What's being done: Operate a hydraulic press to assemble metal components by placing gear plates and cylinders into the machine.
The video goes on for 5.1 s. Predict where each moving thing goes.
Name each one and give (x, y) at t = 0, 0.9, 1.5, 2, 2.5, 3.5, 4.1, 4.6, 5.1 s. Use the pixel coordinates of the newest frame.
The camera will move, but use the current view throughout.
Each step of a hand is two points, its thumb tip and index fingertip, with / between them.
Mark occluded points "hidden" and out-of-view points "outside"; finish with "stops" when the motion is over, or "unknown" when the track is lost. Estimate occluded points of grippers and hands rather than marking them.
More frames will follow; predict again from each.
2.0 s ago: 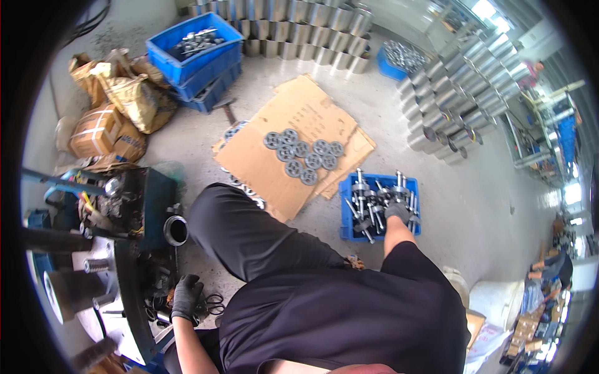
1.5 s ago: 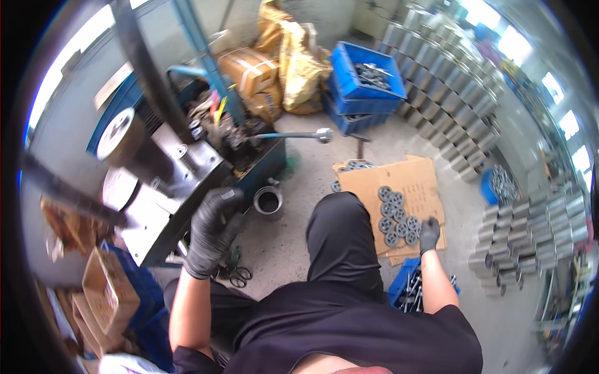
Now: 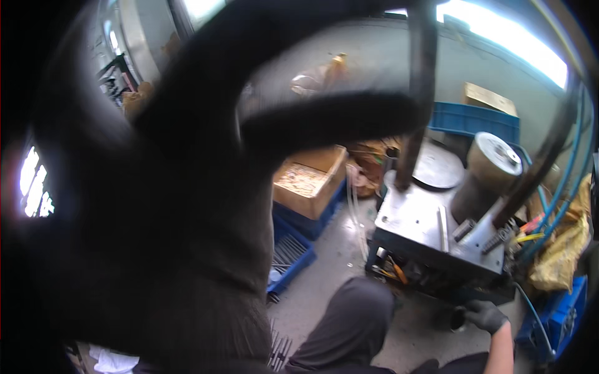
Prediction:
steel shaft: hidden (267, 322) (352, 170) (461, 256) (481, 264) (502, 352) outside outside outside
small steel bearing: hidden hidden (516, 226) (501, 236) (507, 243) (515, 351) hidden hidden hidden
left hand: (196, 157)/(118, 56) (275, 325)/(270, 319) (333, 210)/(332, 208) (464, 278)/(465, 265) (465, 280)/(468, 275) (467, 302)/(468, 301) (441, 315)/(451, 308) (423, 318)/(430, 311) (420, 327)/(424, 320)
right hand: (466, 316)/(466, 308) (471, 333)/(474, 325) (500, 268)/(507, 256) (493, 247)/(501, 234) (504, 251)/(507, 243) (508, 344)/(501, 344) outside outside outside

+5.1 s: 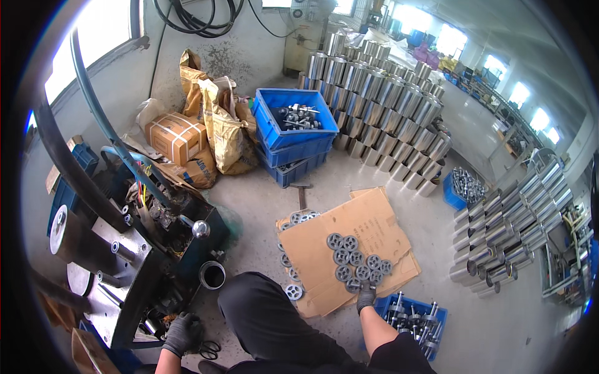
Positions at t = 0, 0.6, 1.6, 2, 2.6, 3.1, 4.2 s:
steel shaft: (365, 286) (357, 291) (332, 268) (303, 269) (239, 267) (169, 257) (167, 267)
gray gear plate: (365, 287) (352, 290) hidden hidden hidden (188, 280) (180, 300)
gray gear plate: (353, 285) (350, 288) hidden hidden hidden (166, 283) (116, 319)
left hand: (200, 328)/(196, 321) (202, 330)/(197, 326) (199, 328)/(195, 319) (202, 323)/(197, 312) (209, 319)/(205, 309) (170, 299)/(169, 283) (124, 318)/(114, 308)
right hand: (365, 280)/(364, 282) (351, 284)/(356, 282) (335, 281)/(338, 274) (329, 263)/(333, 252) (291, 249)/(296, 243) (181, 286)/(176, 278) (174, 298)/(165, 294)

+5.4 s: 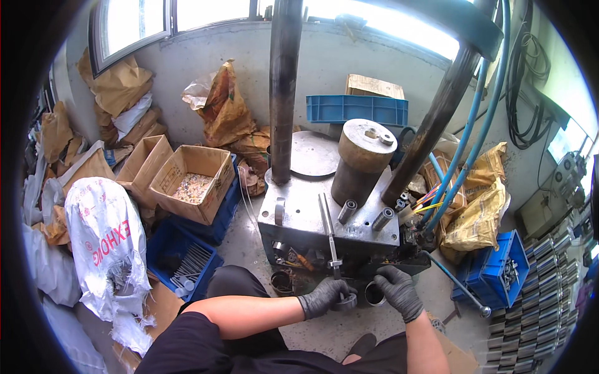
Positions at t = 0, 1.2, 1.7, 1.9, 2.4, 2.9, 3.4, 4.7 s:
steel shaft: (335, 263) (332, 241) (354, 106) (362, 100) (373, 114) (377, 112) hidden hidden
gray gear plate: (345, 302) (336, 263) (359, 126) (365, 121) hidden hidden hidden hidden
long steel tube: (326, 214) (333, 193) (352, 64) (363, 59) (377, 63) (383, 74) (388, 75) (392, 73)
blue press lever with ball knob: (456, 282) (456, 282) (456, 282) (456, 282) (456, 282) (455, 281) (437, 293) (440, 293)
small steel bearing: (335, 264) (332, 231) (353, 97) (364, 91) (376, 97) (379, 103) hidden hidden
left hand: (346, 290)/(349, 291) (343, 254)/(342, 248) (364, 115)/(364, 111) (373, 110)/(371, 108) (383, 118)/(376, 116) (385, 120)/(380, 113) (387, 102)/(381, 99) (390, 103)/(386, 101)
right hand: (376, 278)/(377, 273) (371, 294)/(370, 287) (362, 296)/(359, 287) (359, 296)/(357, 285) (373, 310)/(370, 298) (463, 307)/(467, 296) (427, 337)/(432, 335) (435, 326)/(441, 331)

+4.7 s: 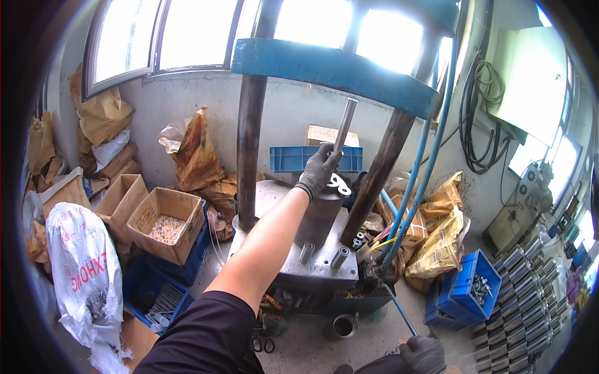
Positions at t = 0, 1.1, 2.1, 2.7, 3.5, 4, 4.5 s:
long steel tube: (344, 125) (342, 129) (342, 130) (341, 135) (342, 134) (341, 134) (340, 139)
blue press lever with ball knob: (403, 316) (418, 285) (403, 310) (414, 301) (400, 315) (403, 312) (406, 313)
left hand: (341, 154)/(338, 152) (342, 164)/(337, 154) (338, 165)/(337, 154) (345, 166)/(338, 159) (330, 156)/(335, 154) (332, 155)/(338, 154) (333, 161)/(337, 158)
right hand: (402, 345)/(409, 349) (446, 271)/(446, 267) (410, 343)/(408, 337) (431, 307)/(431, 303) (401, 354)/(401, 350) (406, 346)/(406, 342) (409, 345)/(409, 342)

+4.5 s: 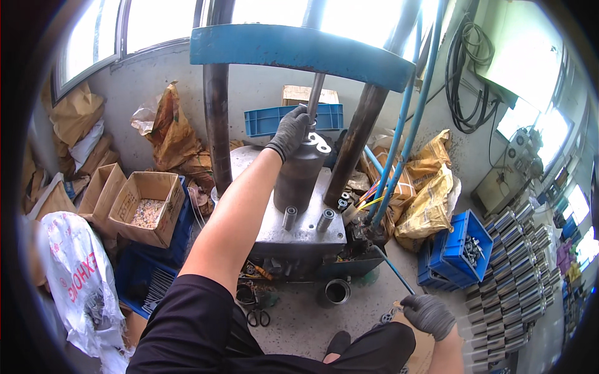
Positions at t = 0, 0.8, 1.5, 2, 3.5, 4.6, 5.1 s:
long steel tube: (315, 94) (314, 97) (297, 91) (287, 98) (315, 97) stops
blue press lever with ball knob: (399, 277) (399, 276) (427, 261) (429, 230) (408, 263) (430, 278) (430, 278)
small steel bearing: (291, 211) (291, 211) hidden hidden (282, 217) (315, 250) (328, 253)
left hand: (310, 118)/(314, 115) (306, 119)/(315, 118) (295, 115)/(298, 111) (281, 120)/(289, 109) (288, 219)/(292, 212) (312, 250)/(313, 245) (308, 220)/(308, 213)
right hand: (405, 311)/(405, 308) (405, 311)/(403, 304) (432, 243)/(433, 245) (437, 188)/(437, 188) (420, 276)/(423, 277) (318, 268)/(324, 250) (325, 261)/(331, 249)

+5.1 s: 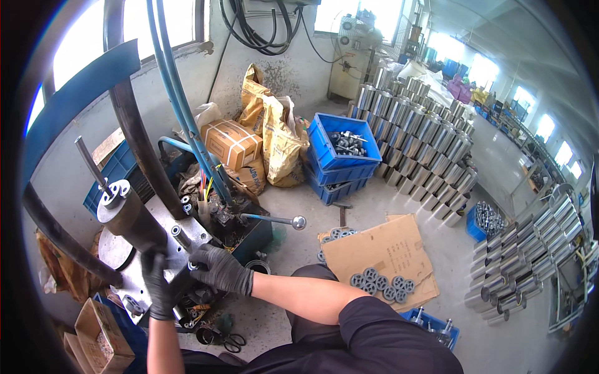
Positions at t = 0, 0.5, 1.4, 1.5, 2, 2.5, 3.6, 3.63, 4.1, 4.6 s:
steel shaft: hidden hidden hidden hidden hidden (97, 192) (109, 182) (110, 182) (107, 183) (110, 179)
gray gear plate: hidden hidden hidden hidden hidden (96, 190) (104, 173) (104, 172) (101, 175) (105, 168)
long steel tube: (90, 163) (87, 159) (95, 155) (96, 155) (95, 154) (65, 227) (65, 169) (65, 169) (60, 177) (67, 151)
blue press lever with ball knob: (271, 219) (271, 219) (271, 219) (271, 219) (271, 219) (271, 219) (256, 227) (257, 227) (230, 195) (235, 188)
small steel bearing: (193, 266) (196, 252) (137, 187) (130, 184) (126, 183) (126, 186) (121, 193) stops
left hand: (158, 255)/(157, 249) (101, 163)/(102, 168) (113, 172)/(111, 173) (118, 175)/(112, 174) (118, 177)/(111, 174) (86, 187)/(79, 195) (100, 169)/(94, 171) (100, 169)/(95, 172) (97, 170)/(89, 173) (102, 162)/(94, 164)
right hand: (196, 274)/(192, 261) (197, 262)/(196, 249) (138, 194)/(138, 184) (132, 189)/(132, 180) (129, 191)/(128, 181) (124, 192)/(124, 175) (287, 227)/(288, 222) (287, 227)/(288, 222) (223, 144)/(221, 133) (222, 137)/(224, 112)

